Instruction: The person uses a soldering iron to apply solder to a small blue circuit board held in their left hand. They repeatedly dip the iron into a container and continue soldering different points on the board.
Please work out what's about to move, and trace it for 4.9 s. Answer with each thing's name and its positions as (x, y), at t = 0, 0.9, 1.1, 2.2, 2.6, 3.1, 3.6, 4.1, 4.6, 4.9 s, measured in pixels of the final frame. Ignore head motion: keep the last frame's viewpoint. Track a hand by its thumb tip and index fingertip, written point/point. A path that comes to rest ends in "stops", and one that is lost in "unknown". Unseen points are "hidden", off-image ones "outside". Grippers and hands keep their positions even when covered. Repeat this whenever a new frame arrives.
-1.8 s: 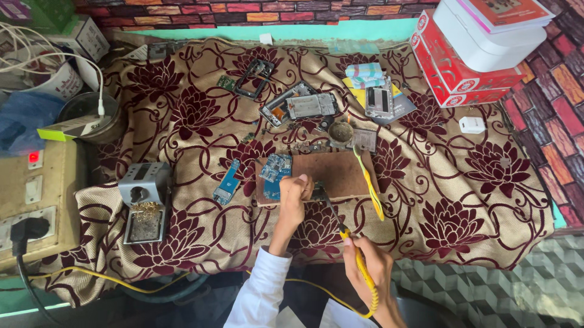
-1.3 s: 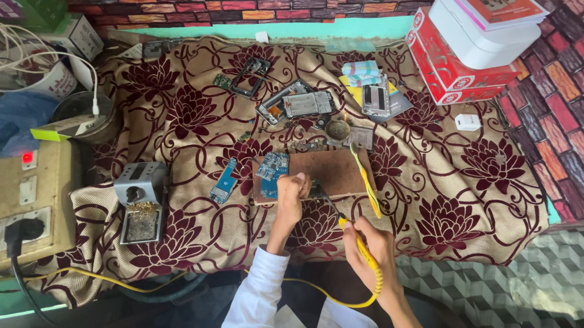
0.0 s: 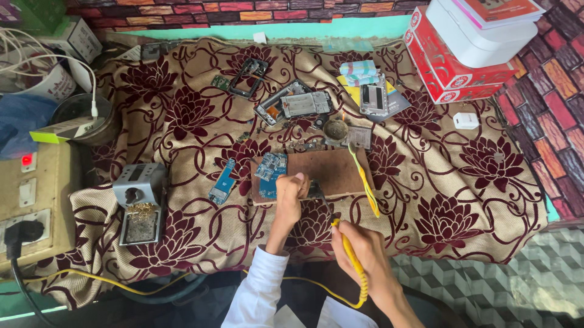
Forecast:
yellow soldering iron: (338, 225) (363, 217) (372, 220) (357, 209) (356, 214) (356, 211) (367, 209) (362, 211) stops
right hand: (334, 230)/(343, 239) (368, 222)/(368, 223) (377, 224)/(378, 229) (362, 209)/(369, 222) (364, 214)/(367, 228) (359, 213)/(368, 224) (373, 208)/(374, 220) (370, 209)/(371, 222) (366, 213)/(369, 225) (365, 212)/(368, 223)

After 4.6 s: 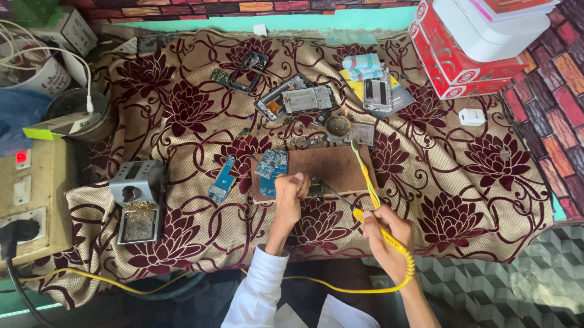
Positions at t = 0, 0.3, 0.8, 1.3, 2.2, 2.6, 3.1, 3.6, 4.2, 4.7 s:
yellow soldering iron: (360, 215) (359, 214) (359, 215) (359, 217) (373, 196) (362, 207) (358, 196) (353, 192) (355, 193) (360, 187)
right hand: (368, 215)/(371, 227) (366, 215)/(369, 225) (367, 216)/(370, 228) (367, 217)/(370, 229) (383, 197)/(389, 213) (371, 206)/(375, 221) (362, 195)/(374, 206) (353, 196)/(364, 202) (356, 194)/(369, 201) (363, 188)/(375, 196)

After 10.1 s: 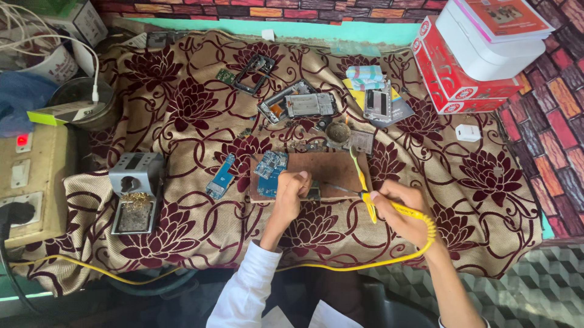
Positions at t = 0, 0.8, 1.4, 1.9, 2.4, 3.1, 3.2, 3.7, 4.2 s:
yellow soldering iron: (369, 198) (354, 190) (351, 183) (346, 183) (345, 184) (359, 198) stops
right hand: (374, 197)/(382, 207) (359, 185)/(367, 197) (355, 177)/(367, 186) (346, 182)/(363, 187) (342, 184)/(360, 190) (365, 195)/(375, 209) stops

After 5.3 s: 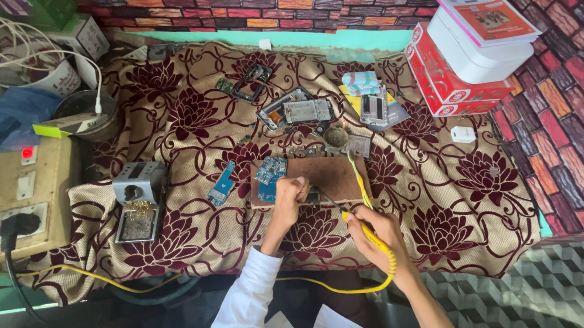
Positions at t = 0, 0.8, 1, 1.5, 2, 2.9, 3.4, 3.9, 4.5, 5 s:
yellow soldering iron: (348, 217) (353, 210) (349, 212) (367, 222) (355, 224) (355, 229) (349, 230) (350, 206) (342, 223) (342, 222)
right hand: (350, 219)/(360, 230) (355, 211)/(363, 221) (351, 215)/(358, 221) (373, 224)/(376, 234) (358, 225)/(364, 237) (359, 230)/(363, 241) (351, 231)/(359, 243) (348, 205)/(361, 215) (342, 225)/(353, 234) (343, 223)/(352, 235)

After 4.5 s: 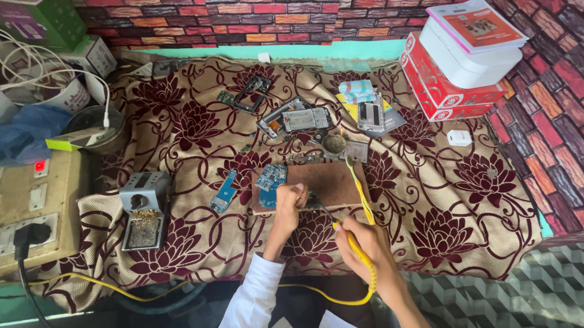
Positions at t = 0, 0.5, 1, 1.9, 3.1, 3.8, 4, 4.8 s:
yellow soldering iron: (339, 227) (338, 226) (338, 214) (346, 215) (358, 229) (352, 230) (351, 228) (347, 218)
right hand: (338, 229)/(349, 237) (340, 227)/(349, 238) (338, 211)/(348, 219) (350, 212)/(358, 222) (364, 231)/(365, 241) (357, 231)/(361, 241) (354, 229)/(361, 241) (345, 219)/(355, 225)

